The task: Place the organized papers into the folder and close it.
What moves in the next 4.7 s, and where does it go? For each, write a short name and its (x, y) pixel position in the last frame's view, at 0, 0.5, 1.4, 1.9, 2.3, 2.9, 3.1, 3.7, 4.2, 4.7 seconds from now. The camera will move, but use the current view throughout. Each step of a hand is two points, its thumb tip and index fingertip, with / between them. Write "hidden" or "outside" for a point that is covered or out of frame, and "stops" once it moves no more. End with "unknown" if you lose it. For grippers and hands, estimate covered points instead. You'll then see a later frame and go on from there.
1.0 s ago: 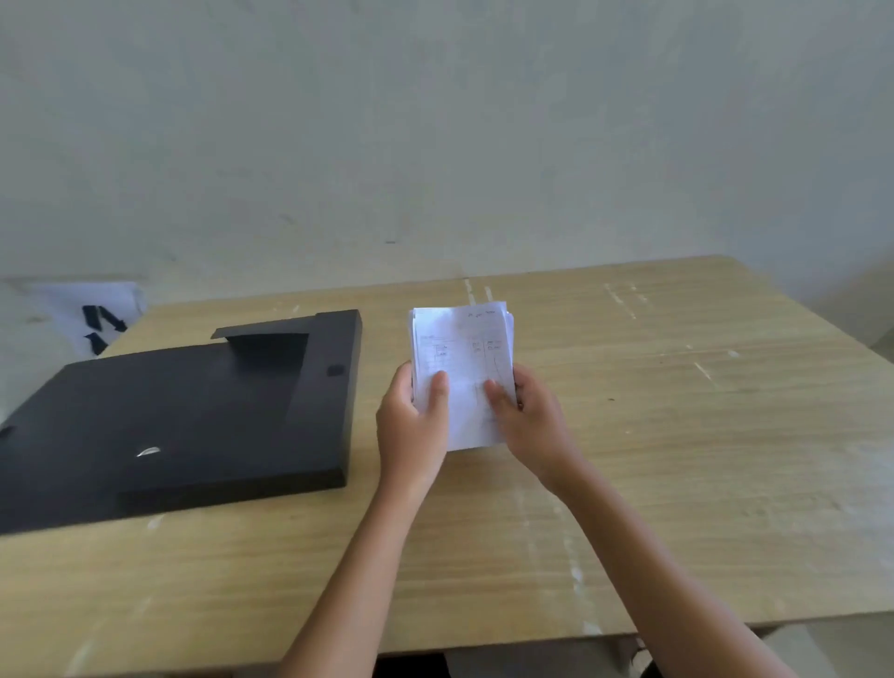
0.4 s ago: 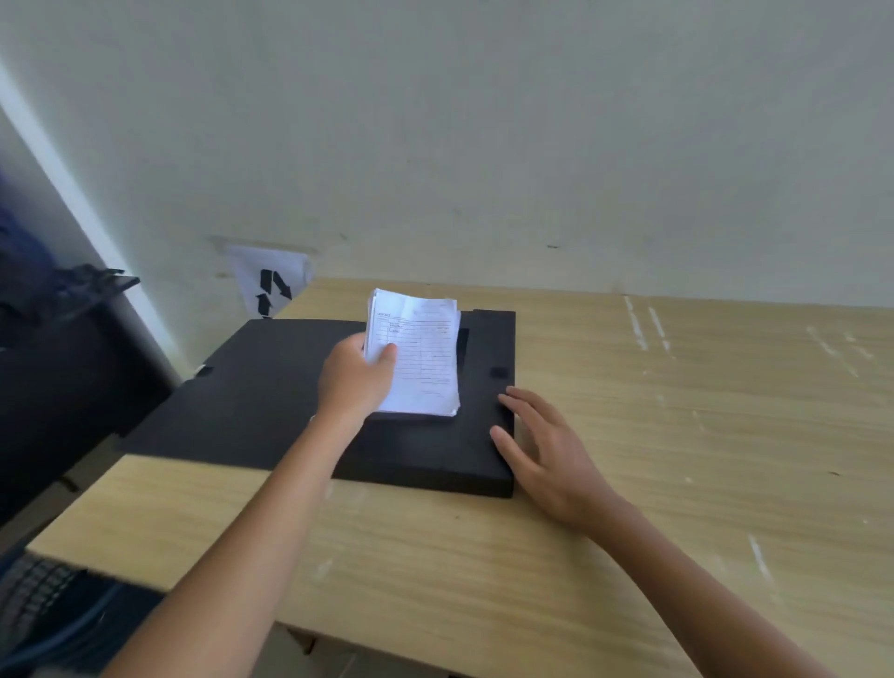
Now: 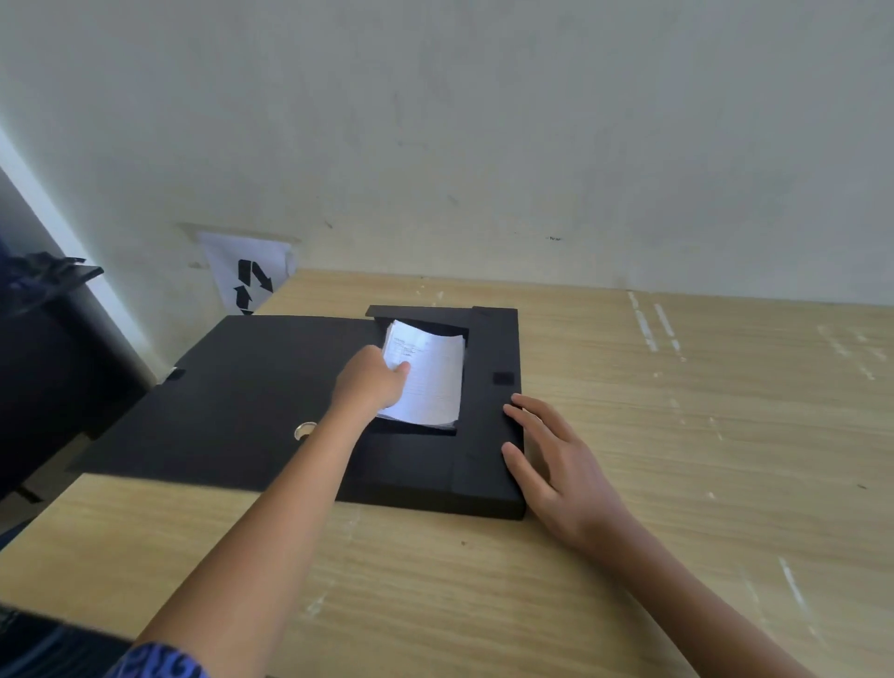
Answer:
stack of white papers: (420, 373) (442, 393) (440, 400) (440, 400) (440, 400) (440, 400) hidden hidden hidden hidden
black box folder: (426, 411) (426, 411) (426, 411) (406, 415) (374, 429) (433, 389) (435, 397) (454, 408) (588, 386) (630, 333)
left hand: (401, 364)/(385, 381) (441, 369)/(430, 399) (134, 454)/(79, 461) (101, 389)/(64, 370) (214, 326)/(198, 283) (421, 413)/(450, 369) (448, 457)/(477, 422) (422, 506)/(420, 420) (611, 484)/(586, 405) (670, 408)/(643, 351)
right hand: (508, 445)/(505, 406) (508, 445)/(507, 404) (345, 497)/(340, 459) (323, 476)/(320, 438) (378, 375)/(368, 370) (474, 286)/(482, 303) (515, 357)/(530, 353) (523, 404)/(531, 411) (648, 428)/(657, 422) (681, 417)/(698, 357)

